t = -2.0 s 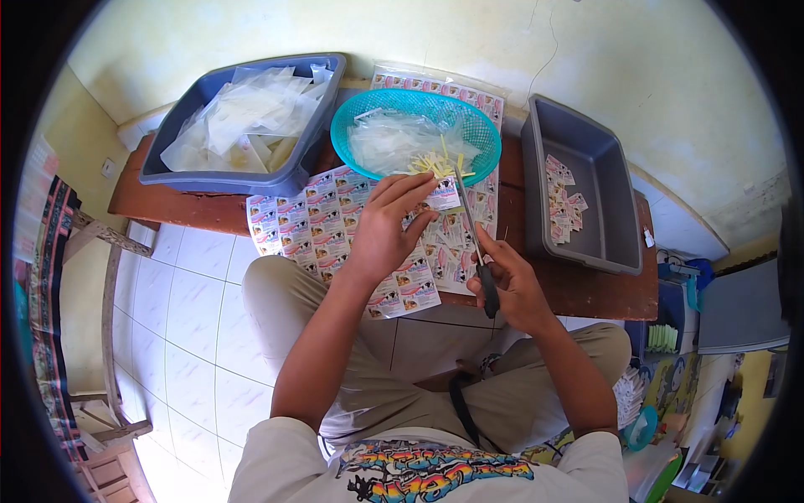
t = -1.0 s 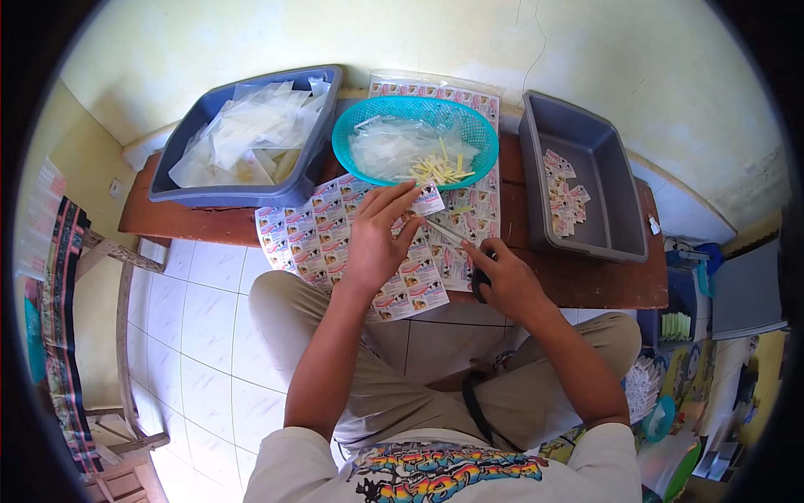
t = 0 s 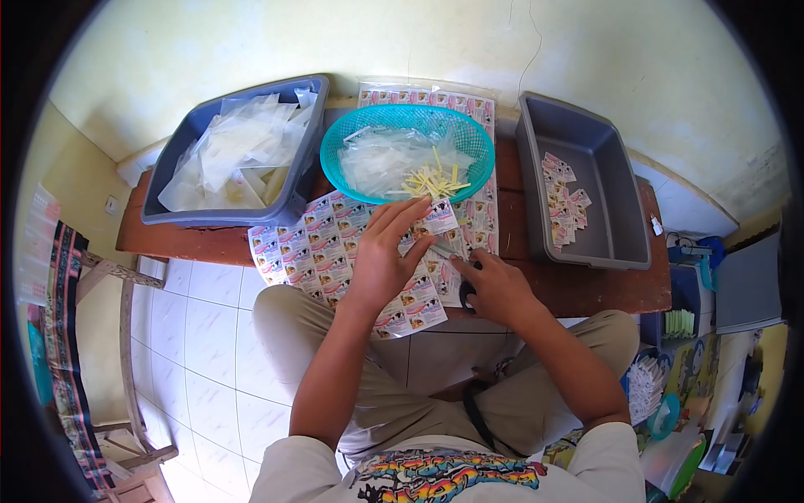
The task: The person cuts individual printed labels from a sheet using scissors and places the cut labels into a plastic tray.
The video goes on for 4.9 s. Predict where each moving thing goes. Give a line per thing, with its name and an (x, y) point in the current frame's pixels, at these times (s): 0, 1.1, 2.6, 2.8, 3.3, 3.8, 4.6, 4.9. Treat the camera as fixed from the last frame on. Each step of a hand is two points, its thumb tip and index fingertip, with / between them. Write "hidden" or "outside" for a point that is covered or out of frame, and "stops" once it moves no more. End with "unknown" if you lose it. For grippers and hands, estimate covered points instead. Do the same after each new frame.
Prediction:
small stack of printed labels: (440, 219) (568, 194) (571, 205) hidden hidden hidden hidden hidden
left hand: (431, 239)/(429, 199) (561, 211)/(580, 173) (561, 219)/(569, 192) (564, 215)/(570, 189) (547, 197)/(556, 176) (465, 212)/(477, 186) (386, 258)/(387, 237) (413, 261)/(415, 239)
right hand: (473, 295)/(456, 260) (580, 200)/(577, 188) (578, 213)/(582, 198) (581, 210)/(586, 195) (575, 188)/(581, 166) (509, 206)/(509, 172) (459, 248)/(452, 219) (474, 246)/(471, 221)

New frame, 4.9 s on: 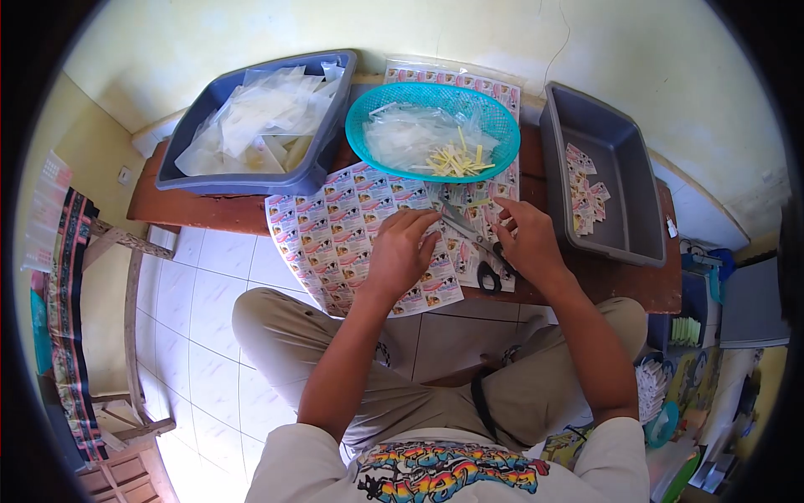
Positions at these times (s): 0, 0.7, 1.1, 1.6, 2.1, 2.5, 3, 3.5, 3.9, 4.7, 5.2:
small stack of printed labels: hidden hidden (490, 218) (497, 214) (496, 202) (492, 202) (491, 201) (487, 197) (485, 199) (479, 200) (477, 205)
left hand: (434, 236)/(438, 214) (471, 235)/(475, 219) (470, 236)/(478, 220) (480, 234)/(488, 206) (475, 210)/(474, 199) (464, 209)/(466, 202) (464, 208)/(464, 199) (480, 219)/(470, 181) (478, 220)/(470, 184) (473, 227)/(470, 180) (474, 227)/(473, 180)
right hand: (496, 226)/(494, 201) (486, 228)/(493, 211) (488, 229)/(495, 208) (501, 209)/(507, 203) (506, 199)/(511, 199) (504, 195)/(508, 194) (503, 194)/(507, 192) (503, 193)/(504, 191) (501, 196)/(500, 195) (491, 203)/(491, 191) (486, 208)/(487, 195)

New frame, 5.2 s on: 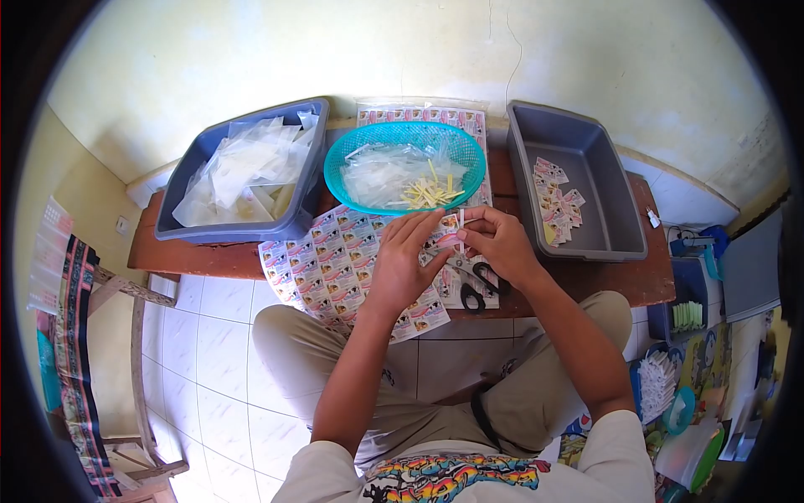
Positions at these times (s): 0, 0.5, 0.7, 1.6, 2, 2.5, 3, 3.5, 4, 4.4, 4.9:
black-handled scissors: (462, 274) (462, 274) (462, 274) (462, 276) (465, 271) (480, 261) (486, 256) (474, 249) stops
small stack of printed labels: (447, 231) (443, 236) (439, 238) (443, 256) (442, 251) (432, 223) (439, 206) (439, 206) (441, 210) stops
left hand: (447, 252)/(439, 209) (441, 254)/(435, 217) (438, 256)/(433, 219) (442, 272)/(438, 238) (443, 269)/(437, 234) (432, 241)/(423, 201) (438, 226)/(433, 193) (438, 223)/(435, 196) (441, 228)/(436, 201) stops
right hand: (457, 233)/(457, 221) (460, 236)/(461, 220) (462, 237)/(463, 218) (473, 300)/(466, 258) (481, 296)/(470, 259) (487, 306)/(485, 255) (480, 302)/(481, 239) (469, 285)/(468, 229) stops

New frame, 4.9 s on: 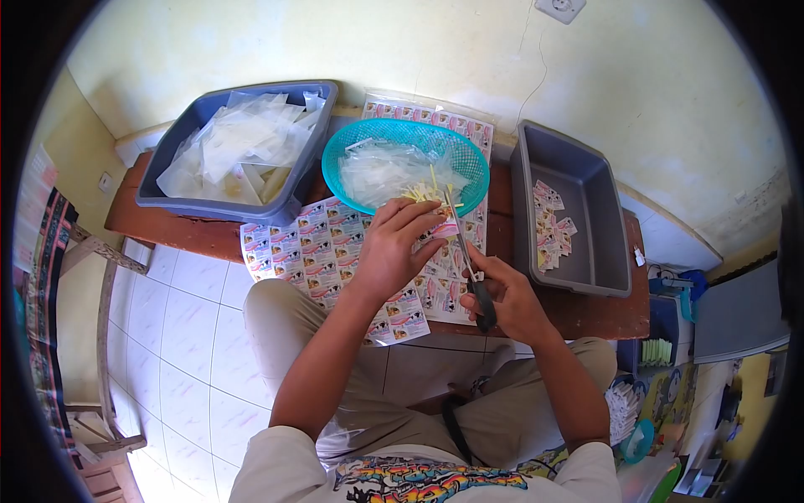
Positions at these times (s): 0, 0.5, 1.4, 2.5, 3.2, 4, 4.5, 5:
black-handled scissors: (469, 265) (468, 266) (470, 269) (468, 283) (455, 281) (452, 276) (453, 279) (455, 283)
small stack of printed labels: (443, 225) (444, 224) (445, 226) hidden (435, 237) (444, 239) (444, 240) (449, 251)
right hand: (458, 303)/(465, 246) (457, 303)/(466, 244) (457, 306)/(465, 245) (459, 321)/(464, 262) (462, 320)/(451, 271) (465, 296)/(448, 265) (466, 295)/(456, 264) (464, 247)/(462, 236)

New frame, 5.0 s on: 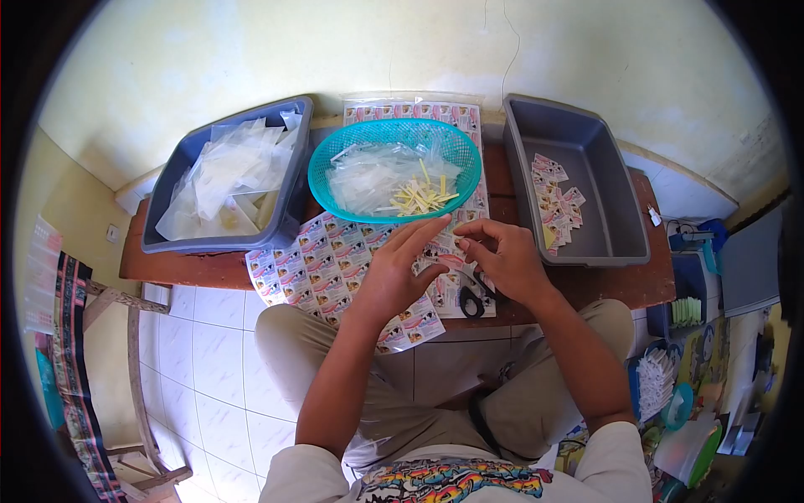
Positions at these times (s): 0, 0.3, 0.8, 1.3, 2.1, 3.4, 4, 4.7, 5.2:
right hand: (462, 241)/(459, 229) (460, 241)/(457, 233) (456, 237)/(456, 231) (457, 240)/(456, 230) (458, 234)/(461, 232) (473, 237)/(470, 224) (477, 236)/(470, 223) (473, 245)/(472, 234) (471, 275)/(471, 250)

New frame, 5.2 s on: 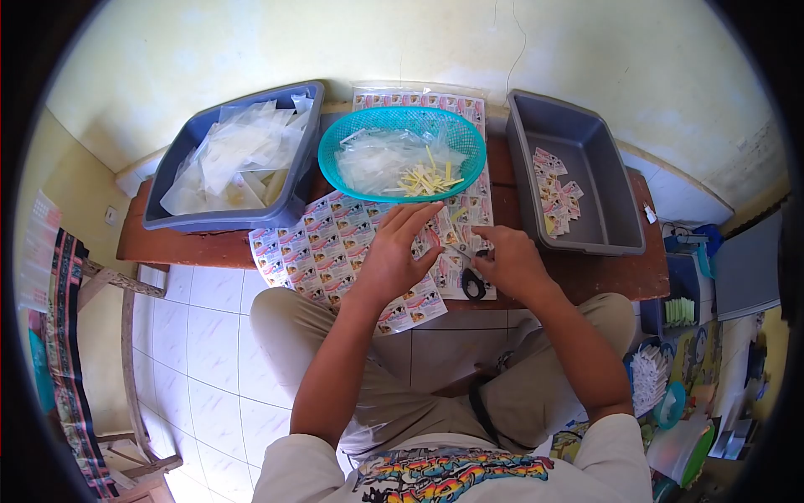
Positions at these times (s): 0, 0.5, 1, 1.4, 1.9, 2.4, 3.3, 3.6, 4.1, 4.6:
black-handled scissors: (465, 258) (463, 258) (472, 253) (486, 252) (497, 242) (492, 233) (479, 249) (477, 248) stops
small stack of printed labels: (437, 228) (441, 230) (434, 224) (434, 217) (436, 198) (437, 191) (435, 198) stops
left hand: (435, 248)/(440, 203) (438, 250)/(443, 204) (433, 246)/(435, 201) (429, 237)/(429, 193) (427, 222)/(428, 176) (431, 211)/(433, 170) (433, 220)/(433, 202) stops
right hand: (474, 255)/(475, 232) (474, 281)/(472, 242) (480, 284)/(480, 244) (495, 290)/(495, 243) (508, 287)/(502, 235) (500, 281)/(497, 224) (474, 285)/(477, 234) stops

